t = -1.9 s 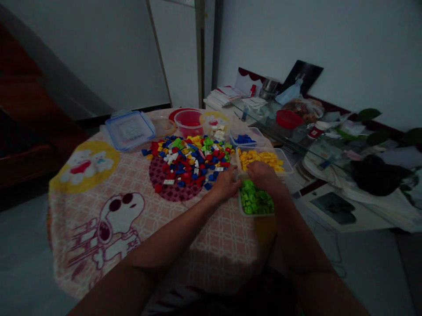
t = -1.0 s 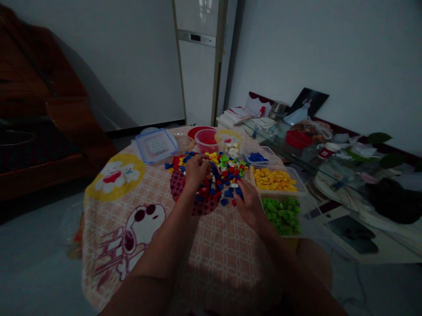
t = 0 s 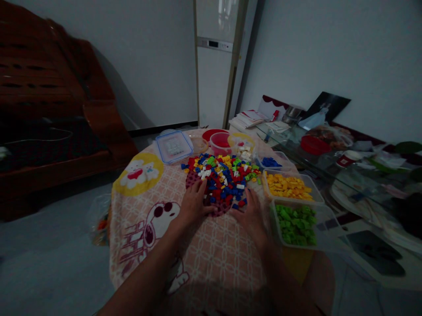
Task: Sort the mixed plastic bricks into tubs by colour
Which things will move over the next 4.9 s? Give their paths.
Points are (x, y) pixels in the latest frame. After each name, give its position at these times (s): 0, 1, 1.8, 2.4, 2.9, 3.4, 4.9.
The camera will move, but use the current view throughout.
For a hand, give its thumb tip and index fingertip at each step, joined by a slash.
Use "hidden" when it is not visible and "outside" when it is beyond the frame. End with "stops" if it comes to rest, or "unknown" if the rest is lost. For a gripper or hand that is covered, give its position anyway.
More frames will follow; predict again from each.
left hand: (213, 205)/(207, 179) (228, 166)/(230, 155) (196, 161)/(199, 157) (193, 162)/(196, 157) (194, 164)/(196, 160) stops
right hand: (233, 205)/(244, 186) (238, 165)/(240, 157) (237, 161)/(235, 160) (264, 160)/(263, 154) (245, 165)/(244, 166) (244, 167)/(241, 168) (253, 165)/(248, 162)

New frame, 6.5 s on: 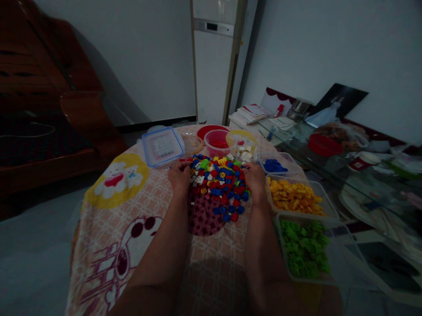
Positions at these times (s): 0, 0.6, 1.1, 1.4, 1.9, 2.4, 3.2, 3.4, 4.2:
blue plastic brick: hidden (255, 161) (272, 162) hidden hidden hidden hidden hidden hidden
right hand: (244, 169)/(240, 166) (256, 161)/(252, 161) (271, 164)/(274, 158) (247, 165)/(243, 165) (236, 174)/(238, 178) (244, 177)/(239, 178) (267, 165)/(267, 158) (244, 169)/(240, 170) (247, 162)/(249, 161)

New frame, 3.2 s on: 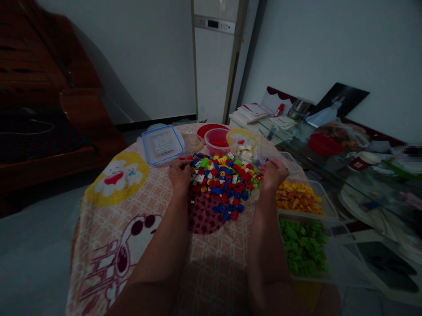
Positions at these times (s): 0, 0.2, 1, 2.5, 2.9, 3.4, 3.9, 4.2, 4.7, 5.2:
right hand: (267, 164)/(267, 157) (244, 168)/(240, 169) (248, 161)/(249, 160) (246, 175)/(245, 174) (249, 165)/(247, 165) (251, 158)/(251, 153) (240, 175)/(238, 178) (239, 179)/(238, 181) (238, 178)/(239, 176) (248, 158)/(249, 160)

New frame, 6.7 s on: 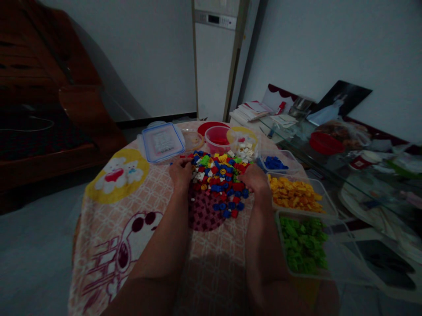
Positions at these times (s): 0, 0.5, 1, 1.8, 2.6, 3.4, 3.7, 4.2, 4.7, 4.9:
blue plastic brick: hidden hidden hidden hidden hidden (233, 162) (232, 162) (265, 158) hidden hidden
right hand: (238, 177)/(241, 178) (242, 178)/(243, 184) (266, 160)/(265, 159) (227, 170)/(226, 171) unknown

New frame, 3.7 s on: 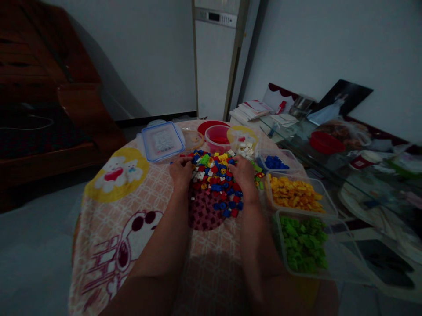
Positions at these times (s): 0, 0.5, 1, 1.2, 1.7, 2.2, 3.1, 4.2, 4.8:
blue plastic brick: (232, 162) (265, 158) hidden hidden hidden hidden hidden hidden hidden
right hand: (229, 165)/(231, 161) (261, 159)/(265, 155) (244, 161)/(241, 164) (229, 173)/(228, 178) (238, 169)/(235, 172) (228, 180)/(231, 179) (269, 158)/(269, 155) (227, 177)/(221, 175) (231, 169)/(227, 170)

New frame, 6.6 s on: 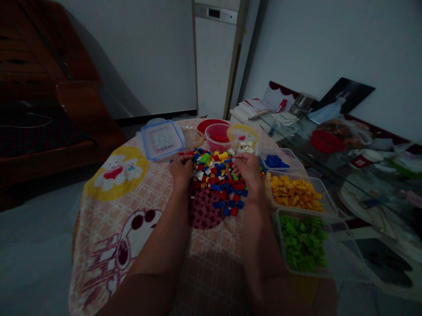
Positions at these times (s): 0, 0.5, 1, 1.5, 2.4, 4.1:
blue plastic brick: (234, 159) (274, 157) hidden hidden hidden hidden
right hand: (233, 160)/(233, 159) (271, 159)/(274, 153) (224, 163)/(222, 162) (222, 171)/(216, 162) (237, 162)/(231, 163) (262, 157)/(259, 152)

